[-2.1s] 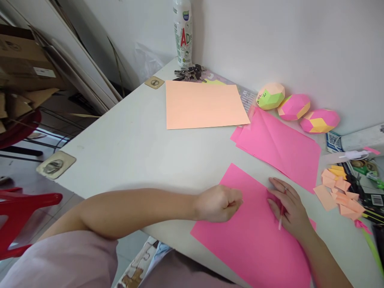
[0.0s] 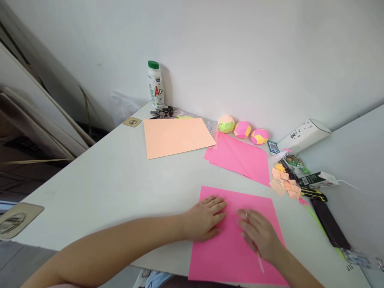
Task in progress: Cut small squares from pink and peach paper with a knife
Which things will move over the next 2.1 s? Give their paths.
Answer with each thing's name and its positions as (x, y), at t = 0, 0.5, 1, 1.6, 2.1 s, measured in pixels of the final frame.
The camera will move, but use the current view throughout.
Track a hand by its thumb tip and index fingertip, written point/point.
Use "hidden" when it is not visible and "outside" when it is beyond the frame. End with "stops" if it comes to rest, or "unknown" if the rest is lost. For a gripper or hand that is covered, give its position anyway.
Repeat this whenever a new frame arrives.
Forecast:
pink paper sheet: (236, 232) (242, 241) (249, 234) (248, 223) (249, 221)
thin red pen: (258, 256) (263, 253) (268, 250) (256, 217) (255, 214)
left hand: (220, 233)/(226, 216) (220, 226)/(231, 220) (218, 211)/(216, 212) (216, 201)/(220, 195) (219, 218)/(228, 210)
right hand: (241, 228)/(237, 224) outside/(219, 268) (250, 234)/(266, 246) (247, 205)/(244, 203) (250, 208)/(249, 206)

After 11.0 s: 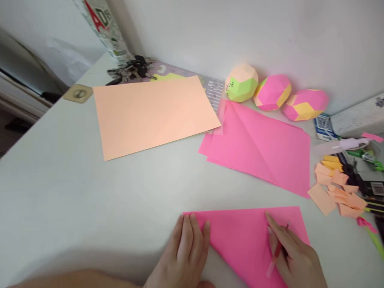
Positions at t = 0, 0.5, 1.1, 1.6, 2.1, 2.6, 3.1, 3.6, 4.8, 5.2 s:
pink paper sheet: (252, 244) (255, 239) (253, 243) (253, 249) (254, 241) (256, 240) (253, 242) (253, 249) (257, 253) (255, 254)
thin red pen: (278, 250) (278, 250) (278, 251) (277, 256) (279, 252) (280, 247) (278, 250) (275, 256) (265, 245) (262, 242)
left hand: (220, 281)/(209, 222) (216, 271)/(197, 219) (212, 272)/(193, 218) (209, 271)/(199, 226) (215, 271)/(199, 221) (215, 271)/(199, 221) (213, 270)/(197, 218) (207, 265)/(194, 220) outside/(218, 265) outside

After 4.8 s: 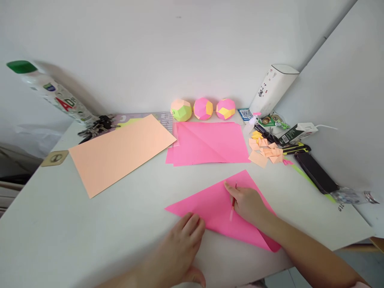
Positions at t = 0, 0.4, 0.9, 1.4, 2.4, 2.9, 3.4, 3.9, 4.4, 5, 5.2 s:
pink paper sheet: (227, 210) (225, 211) (225, 211) (224, 209) (233, 210) (231, 209) (228, 210) (227, 210) (235, 211) (221, 203) (221, 206)
thin red pen: (233, 203) (232, 203) (229, 203) (228, 203) (232, 200) (231, 201) (230, 201) (230, 202) (234, 200) (234, 201) (214, 226)
left hand: outside/(203, 231) outside/(222, 246) outside/(247, 258) outside/(261, 264) (181, 227)/(163, 213) (200, 251)/(184, 224) outside/(251, 255) outside/(255, 259) (210, 247)/(204, 204) (208, 251)/(200, 209) (209, 253)/(202, 210)
right hand: (240, 199)/(223, 183) (235, 198)/(223, 183) (232, 199)/(223, 183) (231, 200)/(224, 183) (239, 196)/(224, 183) (239, 197)/(224, 183) (235, 197)/(223, 183) (235, 197)/(224, 183) (239, 195)/(225, 183) (237, 191)/(222, 179) (212, 207)/(202, 191)

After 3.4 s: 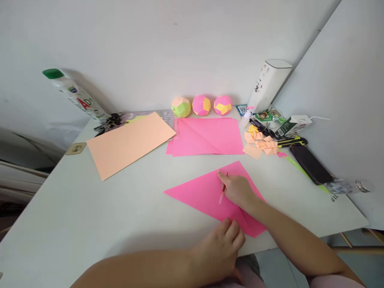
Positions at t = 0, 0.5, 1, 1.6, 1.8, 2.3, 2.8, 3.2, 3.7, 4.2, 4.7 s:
pink paper sheet: (221, 196) (220, 196) (226, 197) (208, 187) (207, 188) (216, 191) (220, 193) (221, 195) (212, 197) (213, 194) (208, 191)
thin red pen: (223, 189) (223, 190) (227, 188) (224, 185) (203, 205) (214, 207) (215, 205) (215, 211) (215, 219) (233, 179) (220, 161)
left hand: (244, 283)/(239, 235) (244, 285)/(242, 238) (201, 225)/(198, 189) (199, 228)/(194, 193) (200, 229)/(196, 194) (200, 233)/(195, 196) (214, 200)/(211, 179) (215, 208)/(212, 180) (204, 197)/(205, 179) (221, 212)/(211, 180) (222, 212)/(214, 180)
right hand: (228, 185)/(218, 172) (228, 185)/(218, 172) (232, 183)/(219, 172) (228, 178)/(214, 166) (204, 191)/(195, 176) (211, 197)/(205, 182) (216, 193)/(208, 180) (229, 206)/(221, 196) (217, 207)/(209, 197) (225, 173)/(223, 188) (209, 162)/(213, 166)

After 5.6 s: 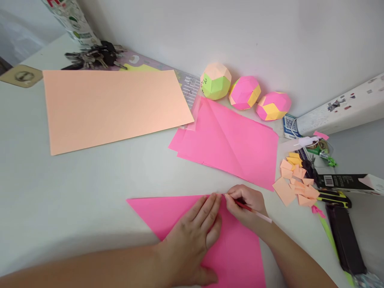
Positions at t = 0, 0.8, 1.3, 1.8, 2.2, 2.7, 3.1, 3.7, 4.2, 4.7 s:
thin red pen: (248, 208) (248, 208) (248, 208) (261, 197) (280, 268) outside outside outside outside outside
left hand: (221, 278)/(221, 216) (221, 279)/(221, 216) (221, 279)/(221, 215) (216, 271)/(218, 210) (215, 273)/(219, 232) outside/(220, 230) outside/(220, 229) stops
right hand: (227, 195)/(232, 206) (227, 195)/(233, 205) (227, 195)/(232, 205) (244, 186)/(249, 194) (254, 246)/(259, 256) outside outside outside stops

